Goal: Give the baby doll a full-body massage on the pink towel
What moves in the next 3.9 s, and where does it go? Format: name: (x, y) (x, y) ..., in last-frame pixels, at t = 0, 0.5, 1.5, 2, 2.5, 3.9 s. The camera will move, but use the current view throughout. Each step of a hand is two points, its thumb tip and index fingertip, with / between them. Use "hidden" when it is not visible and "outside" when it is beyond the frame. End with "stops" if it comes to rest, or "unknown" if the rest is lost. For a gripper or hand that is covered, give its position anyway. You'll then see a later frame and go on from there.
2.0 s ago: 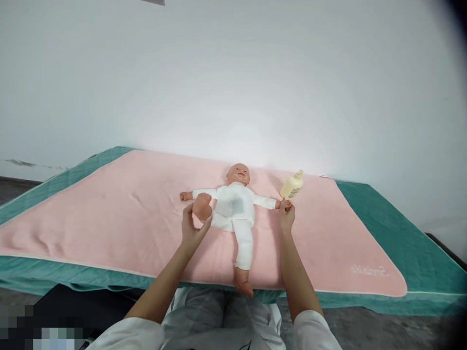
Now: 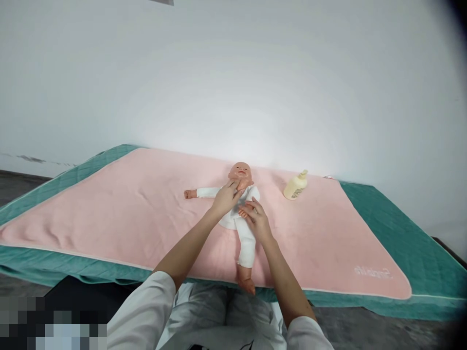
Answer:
left hand: (243, 189)/(241, 178) (245, 194)/(243, 184) (211, 263)/(214, 257) (212, 275)/(220, 266) (222, 238)/(218, 216) (239, 197)/(235, 183)
right hand: (246, 214)/(240, 208) (243, 215)/(237, 205) (287, 202)/(285, 209) (286, 202)/(286, 209) (287, 198)/(292, 194) (255, 211)/(251, 203)

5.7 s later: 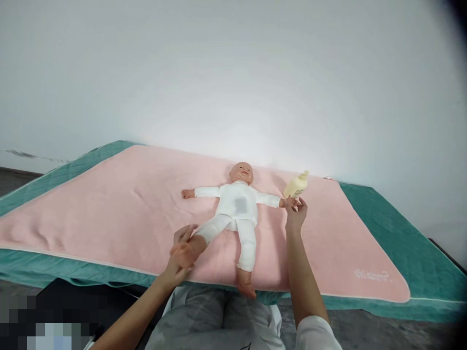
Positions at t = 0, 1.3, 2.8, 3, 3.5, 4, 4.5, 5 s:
right hand: (285, 200)/(298, 198) (242, 217)/(233, 213) (286, 205)/(288, 209) (286, 206)/(288, 209) (286, 207)/(288, 209) (285, 205)/(294, 198) (249, 210)/(242, 204) (244, 214)/(233, 210)

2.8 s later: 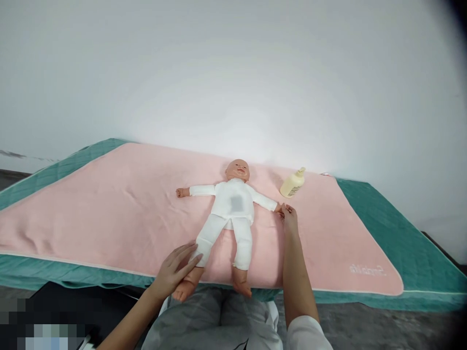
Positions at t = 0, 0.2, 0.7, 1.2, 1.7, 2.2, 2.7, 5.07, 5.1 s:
left hand: (189, 264)/(200, 257) (188, 265)/(200, 255) (190, 271)/(200, 257) (188, 253)/(187, 223) (231, 192)/(228, 179) (237, 193)/(238, 185) (239, 198)/(239, 186) unknown
right hand: (283, 203)/(285, 206) (283, 203)/(285, 206) (283, 204)/(285, 207) (282, 202)/(291, 195) (244, 209)/(237, 202) (240, 213)/(228, 208) (239, 214)/(228, 209) (274, 201)/(278, 192) (269, 202)/(273, 192)

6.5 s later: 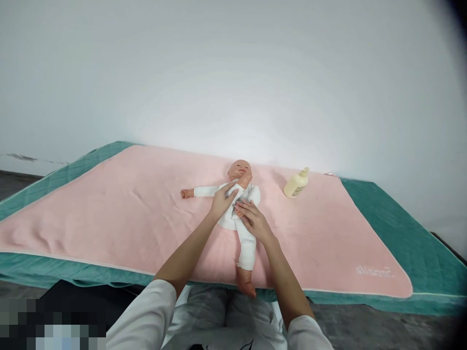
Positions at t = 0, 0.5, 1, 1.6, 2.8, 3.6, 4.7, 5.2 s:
left hand: (237, 189)/(237, 182) (218, 225)/(206, 201) (205, 267)/(216, 255) (203, 281)/(212, 255) (197, 183)/(192, 184) (226, 193)/(221, 186) (236, 209)/(237, 206) (202, 183)/(201, 182)
right hand: (243, 216)/(235, 206) (280, 199)/(288, 190) (286, 204)/(289, 203) (286, 205)/(291, 203) (248, 282)/(247, 266) (275, 218)/(262, 203) (242, 196)/(241, 188) (257, 212)/(265, 198)

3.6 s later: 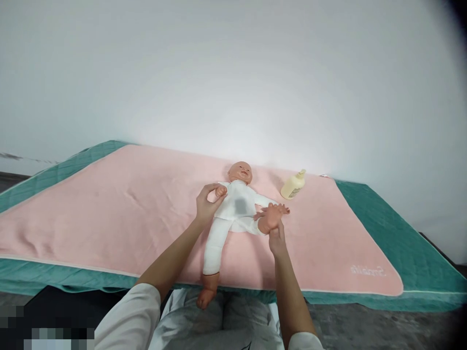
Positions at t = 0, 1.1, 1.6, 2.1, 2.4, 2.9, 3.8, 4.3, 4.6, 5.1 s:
left hand: (224, 194)/(219, 188) (235, 211)/(235, 207) (200, 184)/(199, 183) unknown
right hand: (274, 220)/(260, 204) (240, 197)/(239, 189) (256, 214)/(263, 199) (254, 264)/(252, 257) (252, 268)/(245, 259) (250, 259)/(247, 250) (263, 250)/(266, 235) (249, 190)/(243, 191) (235, 194)/(237, 188) (244, 193)/(244, 187)

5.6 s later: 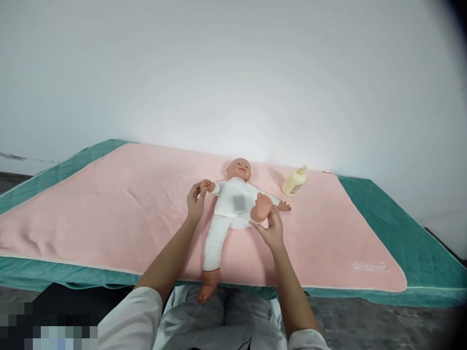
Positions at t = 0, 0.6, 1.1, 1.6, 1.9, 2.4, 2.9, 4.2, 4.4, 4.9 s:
left hand: (205, 187)/(207, 184) (178, 183)/(189, 184) (193, 182)/(193, 182) (225, 201)/(222, 192) (228, 206)/(227, 196) (231, 212)/(231, 202) (224, 201)/(222, 193) (194, 188)/(196, 194) (193, 188)/(195, 193) (194, 181)/(192, 182)
right hand: (252, 221)/(260, 202) (254, 264)/(246, 254) (256, 264)/(251, 250) unknown

